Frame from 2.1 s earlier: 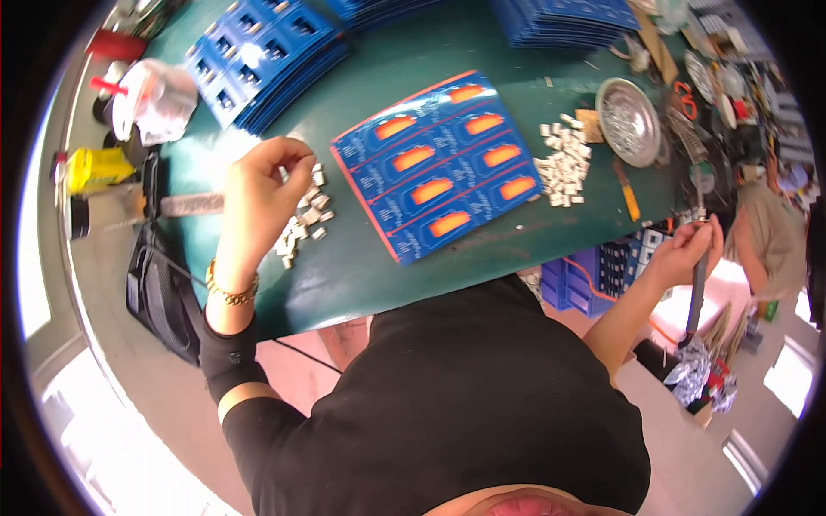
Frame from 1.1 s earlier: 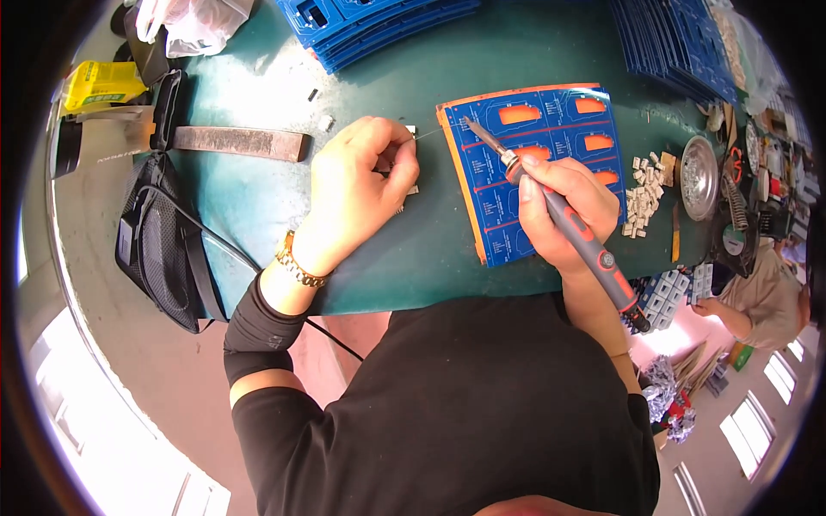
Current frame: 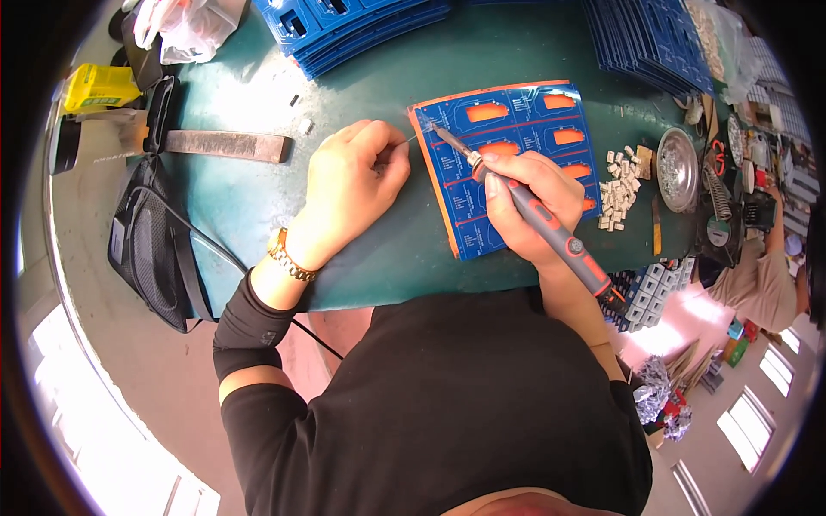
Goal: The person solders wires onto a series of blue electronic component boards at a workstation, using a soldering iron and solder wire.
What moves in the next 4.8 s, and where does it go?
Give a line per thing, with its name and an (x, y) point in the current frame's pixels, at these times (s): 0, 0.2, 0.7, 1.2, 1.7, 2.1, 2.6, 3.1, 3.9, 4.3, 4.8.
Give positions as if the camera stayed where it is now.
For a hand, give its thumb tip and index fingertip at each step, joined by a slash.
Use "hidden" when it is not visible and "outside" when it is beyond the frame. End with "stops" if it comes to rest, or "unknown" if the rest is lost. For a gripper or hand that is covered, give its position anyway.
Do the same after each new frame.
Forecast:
grey and orange soldering iron: (536, 213) (536, 216) (556, 244) (541, 243) (542, 257) (544, 276) (545, 282) (539, 284) (553, 307) (553, 319) (543, 313)
thin solder wire: (412, 138) (412, 141) (414, 165) (428, 170) (437, 175) (429, 179) (442, 204) (442, 205) (437, 209) (446, 234) (445, 240)
left hand: (397, 150)/(395, 146) (403, 153)/(399, 150) (400, 176)/(395, 174) (415, 182)/(409, 179) (428, 188)/(422, 184) (419, 191)/(422, 184) (427, 213)/(420, 210) (435, 214)/(429, 208) (423, 220)/(424, 214) (433, 244)/(425, 243) (433, 250)/(423, 252)
right hand: (490, 177)/(488, 159) (490, 179)/(488, 161) (520, 215)/(522, 197) (502, 213)/(502, 196) (500, 221)/(502, 203) (516, 248)/(518, 230) (518, 257)/(519, 237) (508, 258)/(511, 243) (527, 282)/(530, 270) (524, 291)/(528, 279) (516, 288)/(517, 278)

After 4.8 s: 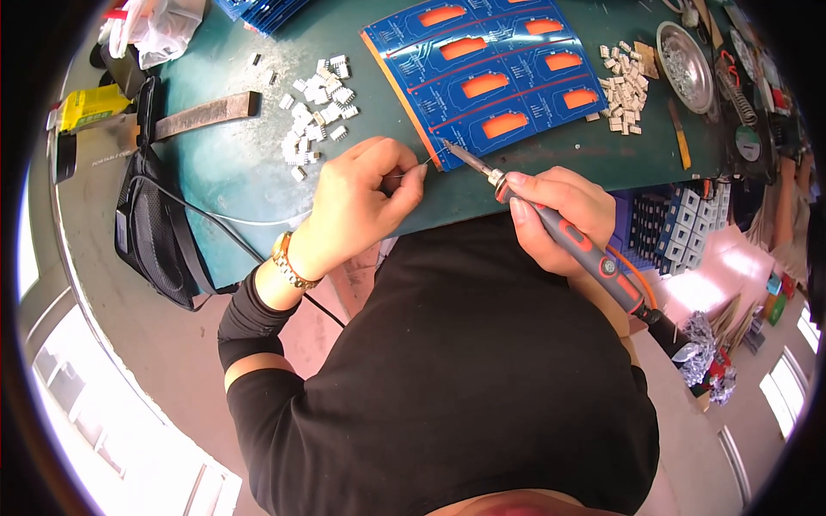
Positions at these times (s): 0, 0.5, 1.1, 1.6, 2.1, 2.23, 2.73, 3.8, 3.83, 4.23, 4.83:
grey and orange soldering iron: (555, 224) (560, 231) (572, 236) (655, 222) (643, 206) (637, 206) (634, 200) (638, 203) (639, 203) (634, 166) (630, 152)
thin solder wire: (429, 159) (436, 157) (412, 122) (464, 114) (510, 111) (511, 118) (507, 117) (526, 115) (524, 115) (502, 80) (500, 80)
left hand: (417, 172)/(405, 175) (424, 169)/(412, 171) (397, 131)/(390, 132) (565, 115)/(575, 131) (485, 117)/(494, 112) (485, 129)/(497, 119) (482, 122)/(493, 115) (507, 127)/(515, 119) (503, 121)/(511, 113) (480, 78)/(480, 72) (489, 86)/(490, 83)
right hand: (517, 198)/(511, 179) (522, 201)/(516, 182) (537, 208)/(535, 184) (638, 191)/(651, 171) (613, 179)/(625, 157) (601, 178)/(612, 155) (597, 169)/(602, 148) (600, 174)/(604, 156) (601, 175)/(606, 157) (591, 132)/(595, 112) (580, 119)/(583, 101)

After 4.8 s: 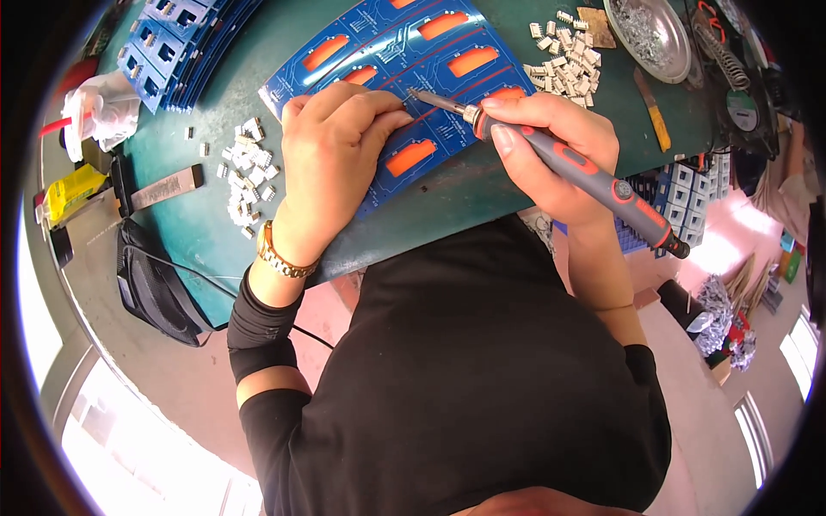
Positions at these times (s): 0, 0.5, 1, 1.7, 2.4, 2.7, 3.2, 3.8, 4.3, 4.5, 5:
grey and orange soldering iron: (563, 161) (562, 176) (565, 167) (530, 107) (537, 101) (540, 108) (536, 102) (724, 188) (556, 73) (515, 47) (507, 42)
thin solder wire: (407, 103) (416, 106) (355, 146) (348, 91) (371, 84) (378, 85) (374, 72) (346, 92) (353, 38) stops
left hand: (396, 113)/(394, 111) (414, 124)/(400, 112) (339, 162)/(330, 151) (336, 110)/(331, 111) (355, 105)/(350, 105) (367, 101)/(361, 100) (364, 94)/(358, 95) (338, 109)/(332, 103) (338, 54)/(332, 54) (334, 55)/(326, 56) (340, 62)/(335, 59)
right hand: (495, 133)/(492, 111) (503, 146)/(499, 123) (519, 139)/(511, 113) (468, 80)/(458, 57) (470, 82)/(459, 58) (471, 84)/(462, 62) (472, 75)/(453, 50) (703, 127)/(713, 98) (490, 40)/(479, 11) (435, 27)/(413, 6) (433, 31)/(410, 10)

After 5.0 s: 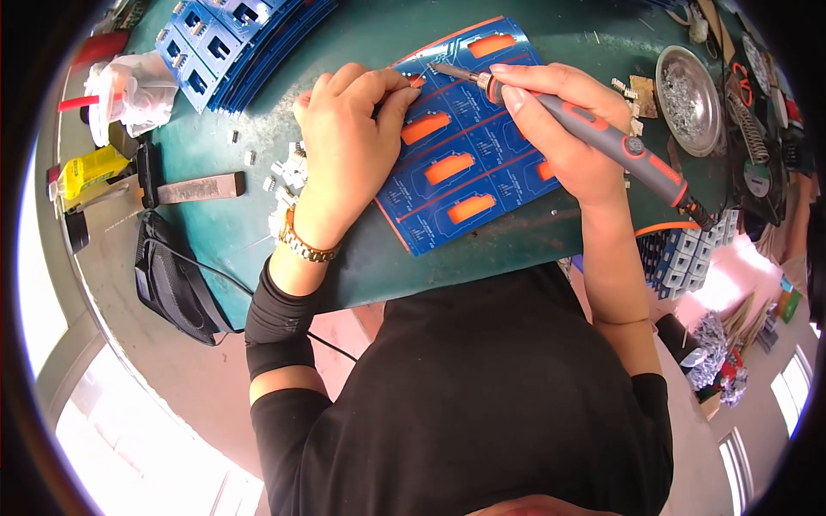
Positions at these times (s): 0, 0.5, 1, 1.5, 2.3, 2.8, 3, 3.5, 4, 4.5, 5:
grey and orange soldering iron: (578, 121) (581, 136) (566, 159) (595, 134) (740, 217) (750, 262) (760, 248) (759, 184) (762, 190) stops
thin solder wire: (418, 76) (424, 76) (429, 78) (427, 73) hidden hidden hidden (337, 87) (332, 84) (324, 80) hidden
blue circuit board panel: (457, 132) (457, 132) (457, 132) (457, 132) (457, 132) (466, 130) (462, 131) (451, 133) (503, 162) hidden (750, 107)
left hand: (407, 95)/(402, 91) (414, 91)/(410, 85) (418, 90)/(413, 84) (417, 85)/(412, 80) (296, 45)/(295, 36) (363, 101)/(350, 87) (353, 97)/(340, 86) (348, 105)/(342, 107) (376, 109)/(367, 101) (344, 134)/(362, 119) (367, 22)/(423, 34)
right hand: (513, 93)/(497, 68) (510, 97)/(497, 72) (499, 115)/(498, 90) (517, 95)/(504, 76) (721, 151)/(727, 137) (746, 206)/(756, 201) (759, 199)/(762, 195) (748, 163)/(752, 154) (616, 172)/(593, 168) unknown

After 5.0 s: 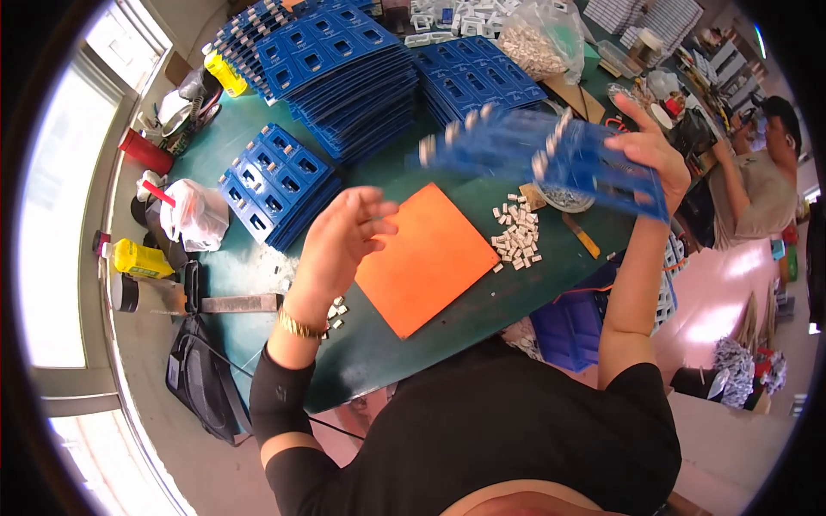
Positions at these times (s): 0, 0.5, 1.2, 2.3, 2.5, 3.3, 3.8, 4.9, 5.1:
blue circuit board panel: (549, 155) (556, 194) (475, 70) (473, 71) (472, 69) (483, 74) stops
orange plastic backing tray: (421, 258) (421, 258) (421, 258) (421, 258) (421, 258) (424, 254) (326, 218) (276, 175) (276, 177)
left hand: (363, 197)/(389, 202) (468, 190)/(477, 201) (452, 83)/(441, 113) (465, 112)/(438, 126) (463, 109)/(437, 126) (362, 295)/(375, 268) (245, 209)/(249, 198) (252, 138)/(249, 144) (252, 140)/(248, 145)
right hand: (626, 164)/(626, 147) (618, 154)/(594, 133) (529, 83)/(533, 75) (516, 96)/(525, 74) (517, 95)/(525, 76) (486, 222)/(454, 220) (398, 256)/(381, 246) (295, 191)/(294, 207) (298, 189)/(298, 204)

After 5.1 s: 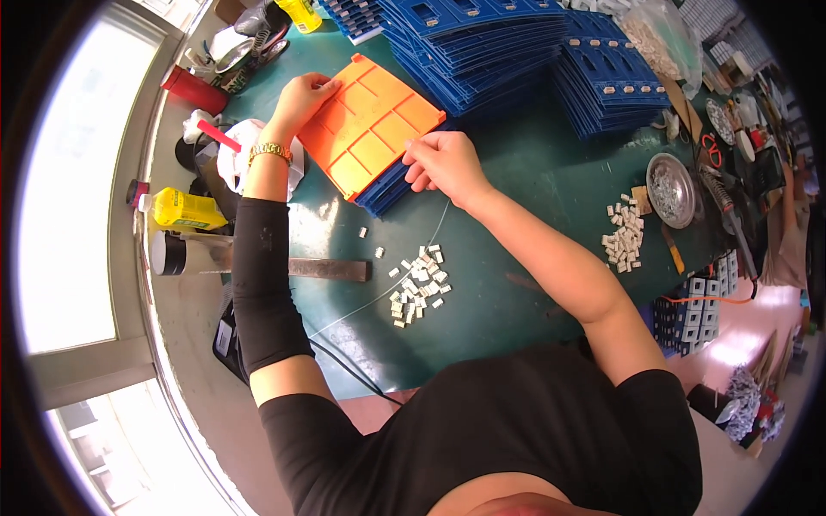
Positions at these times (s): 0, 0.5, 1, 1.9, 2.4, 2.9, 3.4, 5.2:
orange plastic backing tray: (369, 126) (369, 128) (366, 120) (456, 216) (552, 249) (537, 246) (532, 251) (525, 255)
blue circuit board panel: hidden hidden (388, 158) (470, 224) (552, 222) (537, 243) (532, 248) (525, 252)
left hand: (339, 82)/(330, 87) (338, 83)/(326, 89) (336, 83)/(325, 91) (373, 169)/(389, 178) (463, 248)/(483, 231) (465, 269)/(491, 258) (462, 288)/(486, 269) (461, 296)/(462, 265)
right hand: (405, 145)/(401, 162) (421, 175)/(409, 164) (388, 159)/(383, 167) (517, 238)/(505, 262) (595, 202)/(579, 185) (593, 214)/(575, 197) (591, 220)/(570, 201) (744, 225)/(737, 215)

